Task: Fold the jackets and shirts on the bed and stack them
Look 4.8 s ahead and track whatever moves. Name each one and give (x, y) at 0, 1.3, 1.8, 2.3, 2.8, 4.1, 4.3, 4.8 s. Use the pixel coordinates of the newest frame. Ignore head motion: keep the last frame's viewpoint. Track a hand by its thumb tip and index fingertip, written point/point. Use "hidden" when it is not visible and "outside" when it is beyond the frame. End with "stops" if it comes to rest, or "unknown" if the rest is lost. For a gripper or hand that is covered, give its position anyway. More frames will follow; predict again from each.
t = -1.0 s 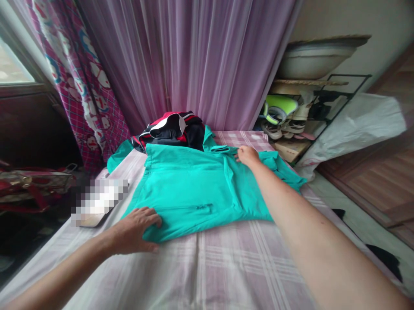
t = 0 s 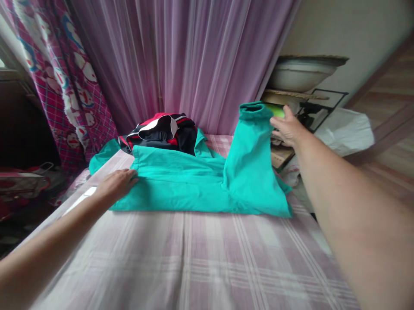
turquoise jacket: (204, 183) (202, 200) (199, 202) (191, 202) (196, 196) (204, 194) (206, 194) (202, 196)
left hand: (137, 178)/(135, 178) (117, 213)/(121, 199) (157, 211)/(157, 203) (152, 212)/(151, 199) (153, 208)/(149, 196) (209, 230)/(208, 213) (194, 225)/(192, 209) (132, 219)/(133, 204)
right hand: (270, 121)/(280, 109) (293, 234)/(288, 227) (220, 164)/(230, 161) (210, 158)/(212, 154) (276, 207)/(277, 203) (255, 219)/(250, 205) (254, 219)/(249, 206) (241, 212)/(240, 198)

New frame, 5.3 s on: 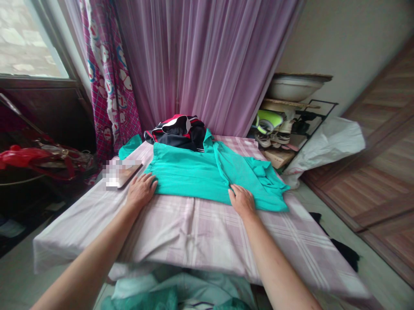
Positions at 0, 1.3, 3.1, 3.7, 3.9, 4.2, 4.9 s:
left hand: (157, 182)/(156, 177) (151, 184)/(149, 178) (139, 177)/(133, 174) (133, 176)/(124, 170) (132, 177)/(122, 173) (133, 180)/(120, 173) (131, 180)/(123, 169)

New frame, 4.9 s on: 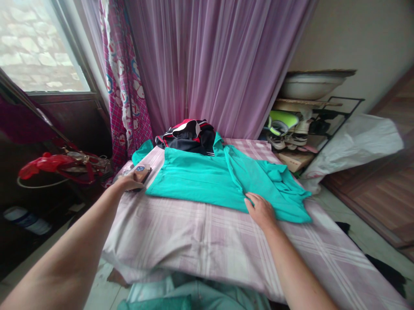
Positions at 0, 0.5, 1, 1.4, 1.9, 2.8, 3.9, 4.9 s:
right hand: (247, 199)/(244, 195) (247, 199)/(244, 195) (246, 199)/(244, 195) (246, 199)/(243, 195) (246, 199)/(243, 194) (258, 199)/(259, 193) (268, 200)/(267, 198) (264, 196)/(265, 193)

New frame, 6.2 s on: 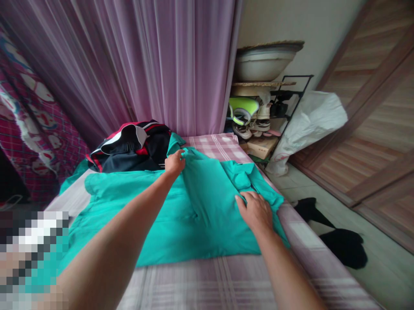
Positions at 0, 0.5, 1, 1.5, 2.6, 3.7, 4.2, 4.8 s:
turquoise jacket: (178, 211) (179, 213) (185, 215) (177, 214) (178, 213) (174, 210) (170, 209) (169, 215)
left hand: (182, 159)/(182, 152) (187, 161)/(190, 156) (197, 157)/(199, 162) (157, 161)/(166, 161) (77, 257)/(102, 238) (119, 229)/(117, 211) (112, 230)/(111, 213) (81, 273)/(102, 250)
right hand: (238, 195)/(240, 194) (236, 200)/(237, 195) (236, 201)/(238, 195) (238, 200)/(234, 198) (262, 230)/(248, 227) (176, 226)/(177, 208) (237, 217)/(233, 203) (262, 242)/(242, 231)

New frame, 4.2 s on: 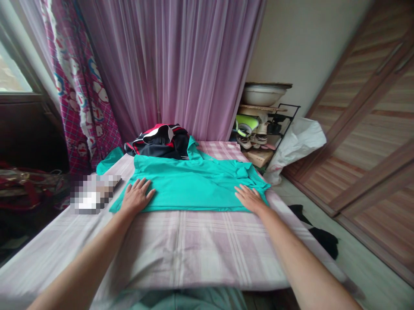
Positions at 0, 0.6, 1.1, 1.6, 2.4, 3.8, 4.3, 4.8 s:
turquoise jacket: (192, 183) (193, 184) (194, 187) (195, 188) (193, 188) (195, 188) (196, 189) (200, 189)
left hand: (154, 190)/(151, 181) (139, 208)/(148, 201) (131, 216)/(143, 209) (160, 193)/(158, 184) stops
right hand: (238, 194)/(235, 187) (254, 209)/(240, 204) (258, 213)/(246, 213) (182, 191)/(180, 182) (231, 200)/(228, 193) (255, 193)/(254, 190) (238, 200)/(240, 194) (244, 201)/(245, 195)

